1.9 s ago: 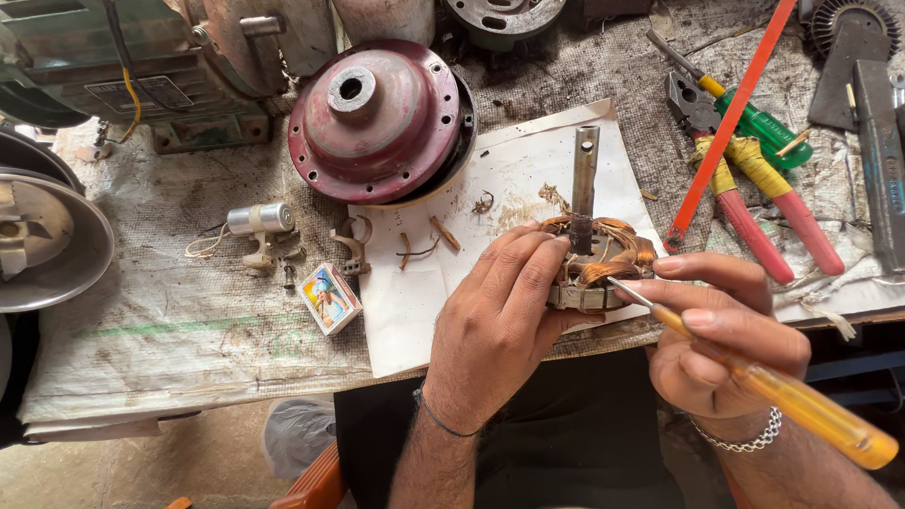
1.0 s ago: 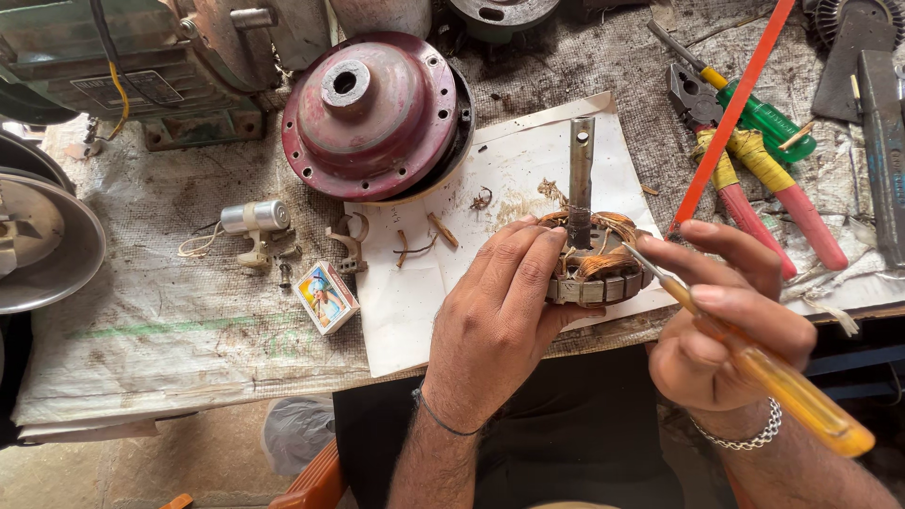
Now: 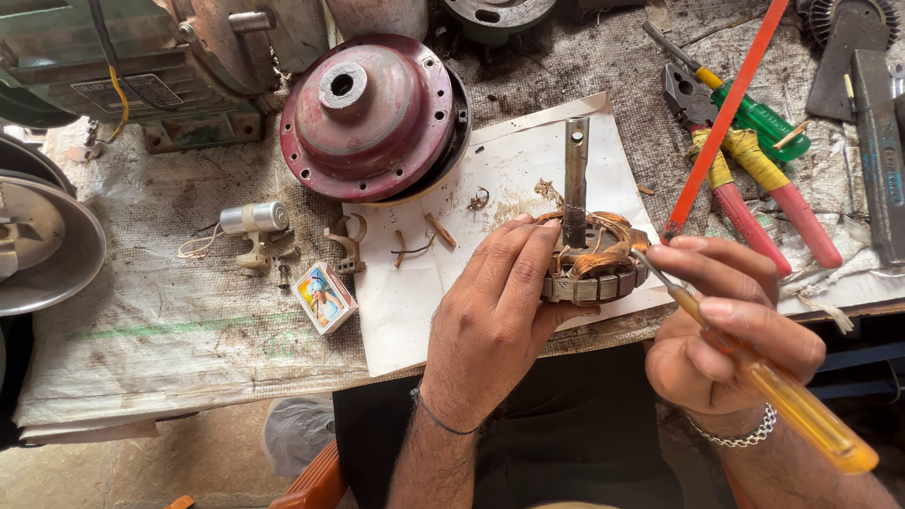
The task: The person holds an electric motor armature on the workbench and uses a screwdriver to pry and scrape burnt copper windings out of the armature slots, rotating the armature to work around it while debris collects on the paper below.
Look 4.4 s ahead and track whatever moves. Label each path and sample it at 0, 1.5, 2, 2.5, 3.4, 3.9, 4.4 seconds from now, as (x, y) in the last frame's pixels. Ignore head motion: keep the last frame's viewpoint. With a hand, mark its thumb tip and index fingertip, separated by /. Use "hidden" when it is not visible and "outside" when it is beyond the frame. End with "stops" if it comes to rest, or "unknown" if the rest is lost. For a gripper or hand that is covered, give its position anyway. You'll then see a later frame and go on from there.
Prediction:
motor armature with copper windings and shaft: (580, 250) (529, 243) (555, 259) (548, 272) (539, 260) (535, 256) (530, 247)
yellow-handled screwdriver: (752, 365) (672, 337) (732, 389) (691, 427) (719, 399) (714, 392) (737, 342)
left hand: (575, 308)/(551, 222) (534, 301)/(508, 212) (560, 320)/(530, 226) (550, 335)/(523, 243) (542, 327)/(510, 229) (539, 322)/(507, 225) (532, 314)/(501, 216)
right hand: (710, 357)/(732, 303) (611, 335)/(625, 283) (667, 379)/(678, 314) (615, 363)/(643, 341) (659, 390)/(670, 317) (640, 383)/(655, 312) (678, 328)/(693, 288)

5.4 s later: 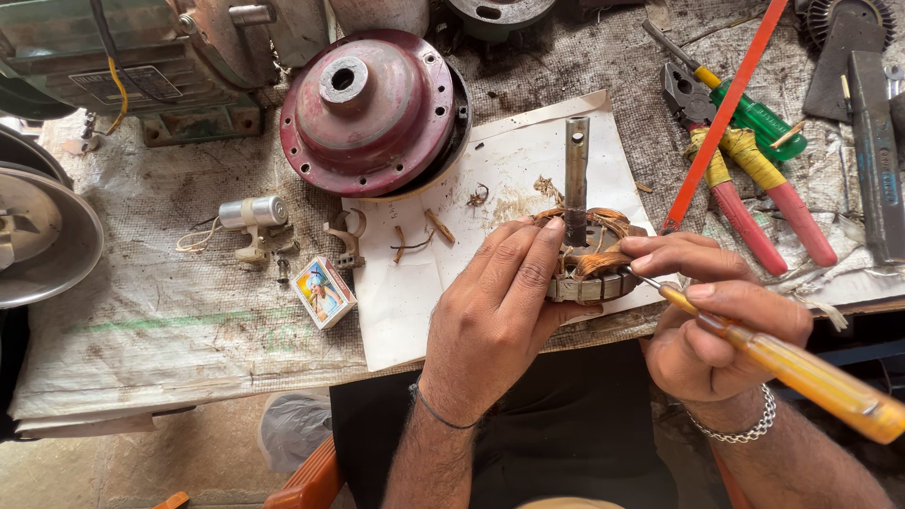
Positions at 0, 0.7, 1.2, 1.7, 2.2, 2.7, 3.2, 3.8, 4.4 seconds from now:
motor armature with copper windings and shaft: (578, 249) (569, 230) (563, 220) (564, 224) (559, 223) (520, 228) (529, 210) (540, 205) (558, 201)
yellow-handled screwdriver: (766, 351) (757, 312) (721, 325) (707, 325) (673, 328) (614, 332) (624, 305) (634, 301) (654, 305)
left hand: (582, 309)/(557, 221) (571, 290)/(546, 201) (561, 280)/(542, 192) (567, 283)/(545, 193) (554, 283)/(536, 196) (513, 285)/(499, 202) (528, 269)/(509, 181) (540, 259)/(522, 174) (560, 257)/(540, 171)
right hand: (714, 340)/(720, 280) (692, 291)/(703, 256) (672, 305)/(682, 259) (646, 307)/(655, 269) (611, 300)/(629, 270) (563, 313)/(581, 275) (576, 291)/(594, 255) (590, 277)/(603, 248) (610, 267)/(627, 249)

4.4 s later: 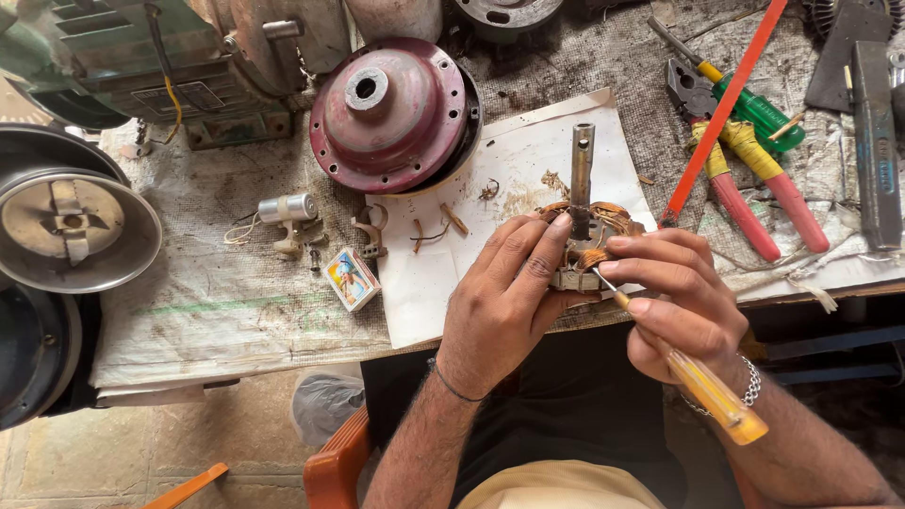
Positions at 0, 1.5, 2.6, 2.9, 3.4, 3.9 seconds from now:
motor armature with copper windings and shaft: (583, 242) (584, 263) (596, 270) (606, 273) (623, 276) (628, 273)
yellow-handled screwdriver: (677, 358) (737, 353) (782, 378) (780, 374) (800, 375) (781, 418)
left hand: (584, 294)/(565, 215) (581, 316)/(555, 230) (593, 324)/(564, 237) (600, 330)/(566, 234) (613, 333)/(574, 242) (638, 329)/(577, 248)
right hand: (633, 315)/(651, 300) (670, 349)/(671, 303) (727, 367)/(728, 322) (728, 371)/(731, 321) (749, 376)/(749, 319) (712, 382)/(733, 336)

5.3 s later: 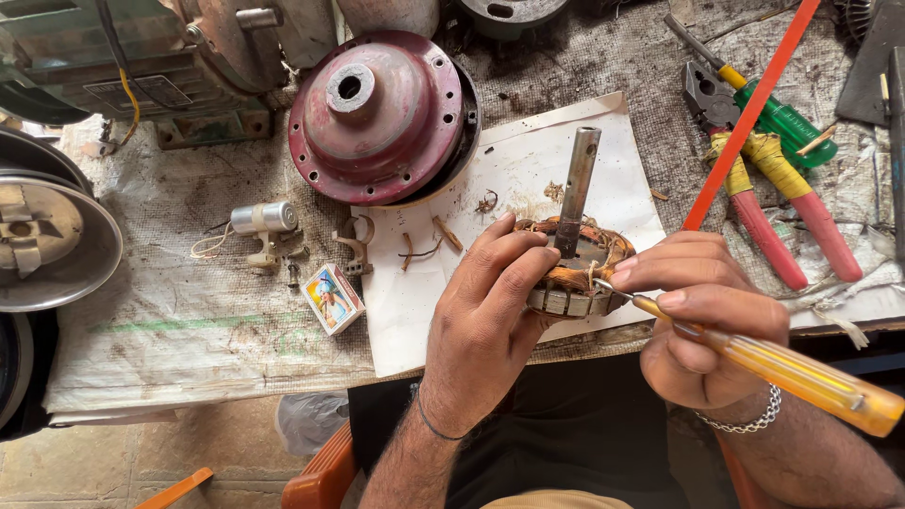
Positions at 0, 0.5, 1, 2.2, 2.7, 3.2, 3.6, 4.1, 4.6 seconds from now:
motor armature with copper windings and shaft: (570, 260) (566, 261) (551, 260) (554, 268) (555, 272) (559, 273) (563, 272) (561, 269) (557, 279)
yellow-handled screwdriver: (749, 353) (726, 347) (659, 393) (642, 404) (702, 393) (729, 392) (714, 390) (668, 400) (751, 371)
left hand: (551, 315)/(555, 250) (546, 318)/(549, 253) (527, 326)/(531, 230) (537, 336)/(536, 260) (534, 332)/(561, 274) (532, 339)/(564, 278) (540, 339)/(552, 261) (543, 333)/(542, 259) (554, 351)/(552, 282)
right hand: (687, 353)/(690, 297) (651, 345)/(657, 292) (588, 330)/(616, 317) (590, 370)/(617, 342) (634, 355)/(664, 327) (663, 363)/(678, 319) (649, 373)/(667, 322) (604, 335)/(626, 320) (697, 342)/(714, 319)

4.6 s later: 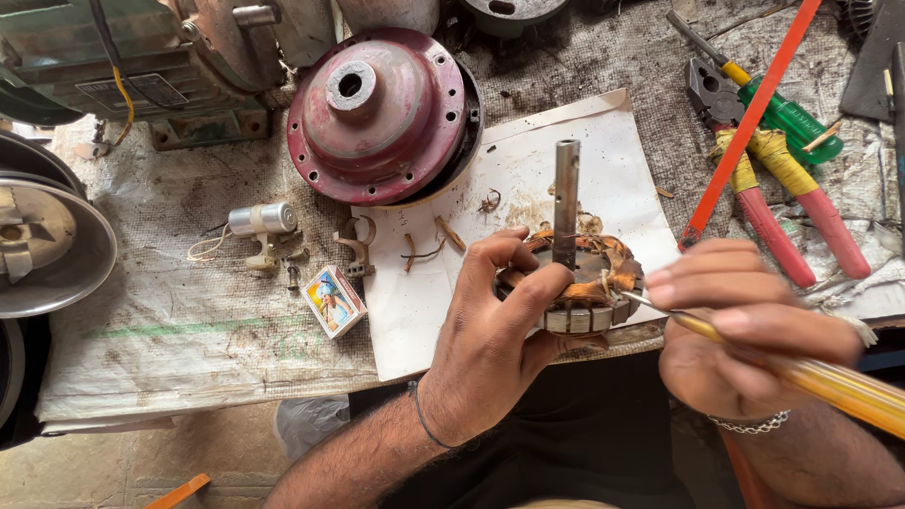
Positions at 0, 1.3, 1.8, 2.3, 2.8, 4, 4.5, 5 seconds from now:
motor armature with copper windings and shaft: (570, 273) (565, 258) (571, 254) (572, 257) (562, 255) (568, 259) stops
yellow-handled screwdriver: (775, 362) (761, 356) (752, 377) (769, 339) (730, 383) (757, 324) (741, 373) (759, 322)
left hand: (566, 346)/(566, 275) (569, 322)/(561, 249) (585, 324)/(571, 245) (581, 328)/(573, 250) (571, 320)/(558, 250) (584, 328)/(567, 258) (585, 321)/(559, 253) (586, 320)/(568, 253)
right hand: (719, 334)/(735, 310) (693, 352)/(705, 298) (685, 355)/(702, 303) (719, 343)/(715, 285) (658, 356)/(680, 299) (718, 339)/(709, 281) (676, 336)/(688, 294) (722, 341)/(708, 279)

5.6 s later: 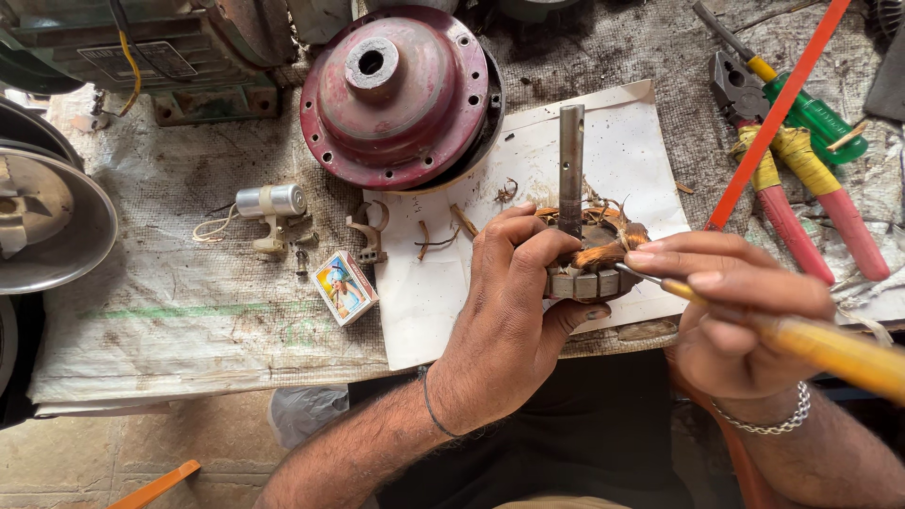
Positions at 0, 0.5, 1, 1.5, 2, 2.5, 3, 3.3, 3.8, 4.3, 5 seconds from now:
yellow-handled screwdriver: (775, 328) (743, 359) (776, 335) (769, 351) (762, 361) (770, 343) (723, 398) (709, 396) (769, 359) (758, 373) (761, 357)
right hand: (712, 332)/(722, 278) (675, 329)/(692, 283) (722, 341)/(726, 281) (707, 343)/(718, 281) (696, 341)/(716, 286) (713, 345)/(722, 288) (656, 321)/(683, 304) (650, 332)/(682, 308) (707, 360)/(719, 293) (679, 333)/(704, 295) (682, 337)/(698, 286)

